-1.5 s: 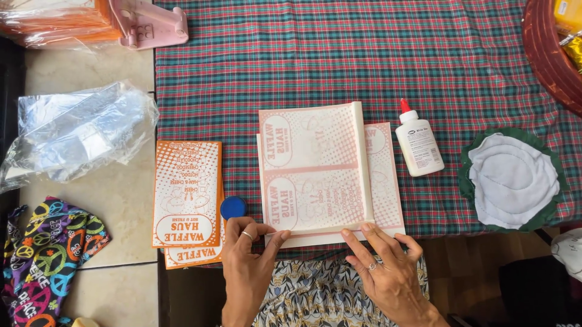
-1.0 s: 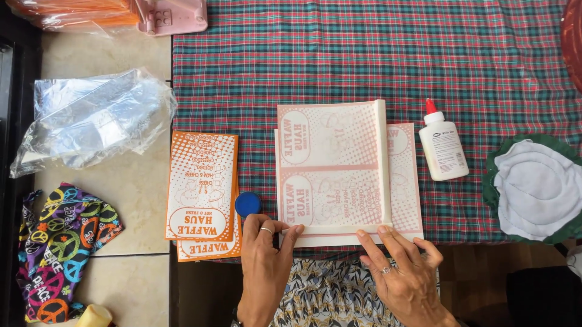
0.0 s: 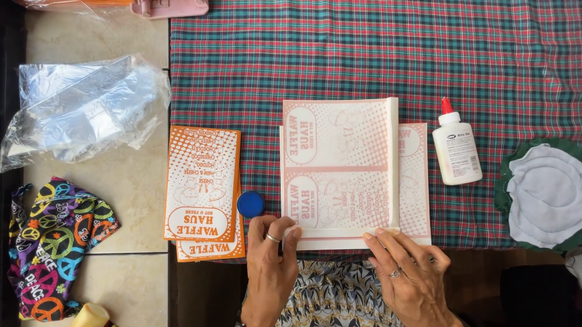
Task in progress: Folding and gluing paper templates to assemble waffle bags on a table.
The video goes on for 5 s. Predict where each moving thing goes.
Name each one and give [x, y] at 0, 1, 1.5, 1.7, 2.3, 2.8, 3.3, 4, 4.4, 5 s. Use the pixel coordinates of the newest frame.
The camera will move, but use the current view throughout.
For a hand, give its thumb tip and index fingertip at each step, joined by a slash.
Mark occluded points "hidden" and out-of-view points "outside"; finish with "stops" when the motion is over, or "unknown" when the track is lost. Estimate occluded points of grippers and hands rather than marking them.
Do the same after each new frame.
small blue-lidded jar: [250, 203] [250, 203] [257, 202] [274, 213] [327, 247] [347, 251] [361, 247] [292, 249] [318, 253] [368, 261]
left hand: [295, 231]/[293, 223] [293, 234]/[303, 228] [269, 209]/[256, 187] [350, 270]/[350, 248] [350, 252]/[338, 232] [366, 261]/[360, 238] [377, 257]/[371, 234] [312, 246]/[301, 234] [336, 247]/[342, 233] [372, 279]/[366, 261]
right hand: [373, 256]/[368, 236] [373, 255]/[357, 237] [369, 256]/[356, 237] [367, 256]/[356, 237] [383, 260]/[359, 243] [397, 261]/[381, 239] [410, 255]/[395, 232] [414, 253]/[393, 233] [418, 255]/[395, 236] [373, 271]/[370, 243]

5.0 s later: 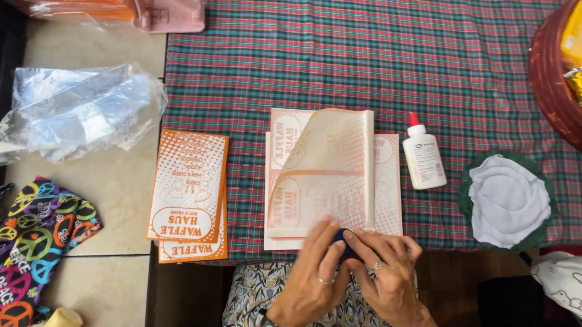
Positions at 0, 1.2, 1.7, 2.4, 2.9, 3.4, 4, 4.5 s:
Waffle Haus paper bag template: [321, 174] [320, 184] [319, 183] [296, 215] [318, 252] [321, 250] [315, 263] [320, 264]
small blue-lidded jar: [343, 243] [420, 227] [380, 142] [395, 148] stops
left hand: [348, 263]/[342, 245] [344, 262]/[316, 243] [348, 262]/[359, 247] [341, 270]/[341, 263] [337, 230]/[332, 188] [333, 222]/[333, 207] [331, 211]/[325, 210] [337, 234]/[330, 226]
right hand: [349, 258]/[346, 233] [407, 234]/[422, 223] [361, 144]/[375, 139] [375, 181]/[368, 194] [349, 238]/[343, 217] [365, 242]/[352, 216] [377, 263]/[375, 257] [386, 265]/[384, 263]

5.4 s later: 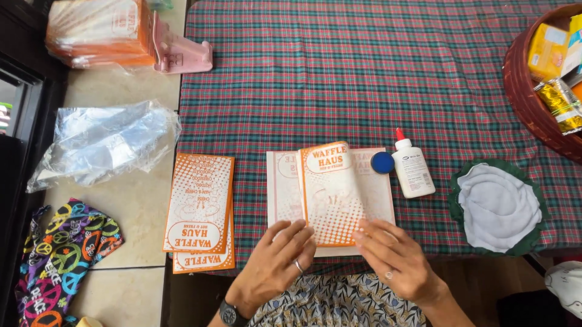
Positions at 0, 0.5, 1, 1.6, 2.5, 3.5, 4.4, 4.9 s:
small blue-lidded jar: [382, 163] [382, 163] [382, 163] [382, 163] [353, 243] [345, 187] [382, 235] [353, 152]
left hand: [307, 251]/[315, 243] [313, 251]/[312, 241] [314, 237]/[312, 238] [313, 238]/[318, 218] [315, 239]/[320, 219] [313, 232]/[316, 205] [310, 231]/[321, 225] [315, 239]/[316, 219]
right hand: [357, 253]/[358, 245] [354, 249]/[346, 242] [355, 248]/[345, 243] [376, 180]/[384, 166] [342, 249]/[345, 231] [333, 191]/[338, 177] [370, 242]/[378, 223] [342, 158]/[348, 143]

